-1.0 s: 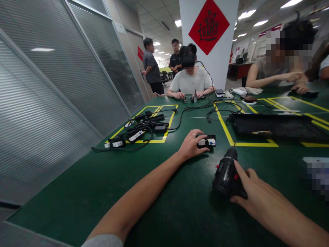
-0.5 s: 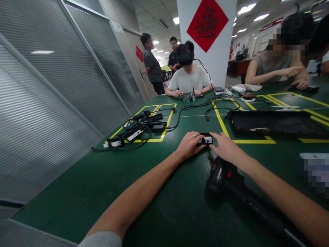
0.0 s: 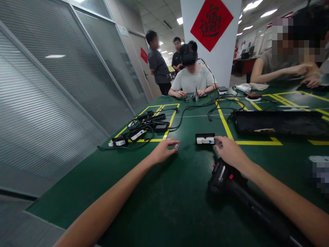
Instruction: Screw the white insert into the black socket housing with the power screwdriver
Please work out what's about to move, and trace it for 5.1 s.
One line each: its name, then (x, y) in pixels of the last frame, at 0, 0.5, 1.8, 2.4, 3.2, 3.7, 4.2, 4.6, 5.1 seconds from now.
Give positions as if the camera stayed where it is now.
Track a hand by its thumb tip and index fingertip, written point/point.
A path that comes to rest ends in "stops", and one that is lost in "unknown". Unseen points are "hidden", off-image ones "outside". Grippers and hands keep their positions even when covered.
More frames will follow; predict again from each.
black socket housing: (205, 139) (205, 138) (200, 137) (112, 178) (134, 172) stops
white insert with blue mark: (205, 141) (205, 140) (210, 131) (211, 135) (186, 147) (143, 161) (110, 171) (119, 167) (125, 163)
small black retaining clip: (176, 146) (137, 152) (143, 154) stops
left hand: (178, 149)/(181, 143) (145, 154)/(149, 150) (201, 146)/(200, 135) (115, 180)/(111, 175) (182, 153)/(181, 151) unknown
right hand: (215, 145)/(214, 138) (215, 144)/(214, 139) (214, 135)/(215, 132) (214, 136)/(213, 133) (199, 147)/(196, 140) (199, 149)/(196, 147) stops

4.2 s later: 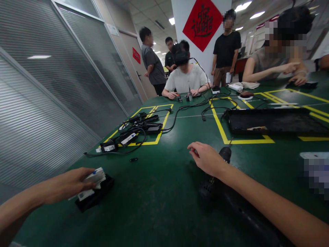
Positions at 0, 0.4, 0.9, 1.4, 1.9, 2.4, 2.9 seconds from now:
white insert with blue mark: (90, 183) (101, 178) (107, 173) (101, 182) stops
small black retaining clip: (134, 160) (134, 160) (134, 160) (131, 161) (128, 163) (125, 164) hidden
left hand: (96, 180)/(99, 175) (108, 174)/(107, 174) (120, 169)/(107, 160) (145, 160)/(139, 158) (144, 158)/(142, 159) (132, 164)/(130, 157) (102, 175)/(99, 171)

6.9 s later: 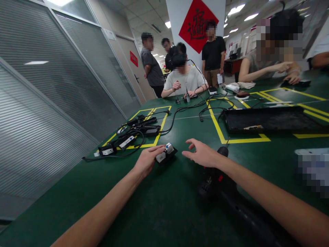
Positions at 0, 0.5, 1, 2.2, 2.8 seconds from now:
black socket housing: (167, 157) (184, 148) (183, 149) (193, 147) (193, 148)
white insert with blue mark: (164, 152) (182, 145) (182, 145) (194, 149) (194, 150)
left hand: (165, 148)/(166, 146) (184, 140)/(186, 138) (186, 138)/(188, 138) (196, 150)/(197, 142) (195, 153)/(196, 142)
right hand: (183, 152)/(186, 143) (189, 146)/(188, 140) (187, 144)/(186, 143) (196, 152)/(198, 144) (196, 155)/(197, 142)

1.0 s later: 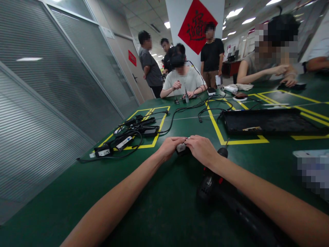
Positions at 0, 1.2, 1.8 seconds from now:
black socket housing: (183, 150) (192, 148) (192, 150)
white insert with blue mark: (182, 146) (194, 150) (194, 152)
left hand: (186, 140)/(188, 139) (196, 152)/(196, 143) (195, 155)/(196, 143)
right hand: (187, 145)/(186, 145) (195, 153)/(197, 145) (196, 157)/(197, 144)

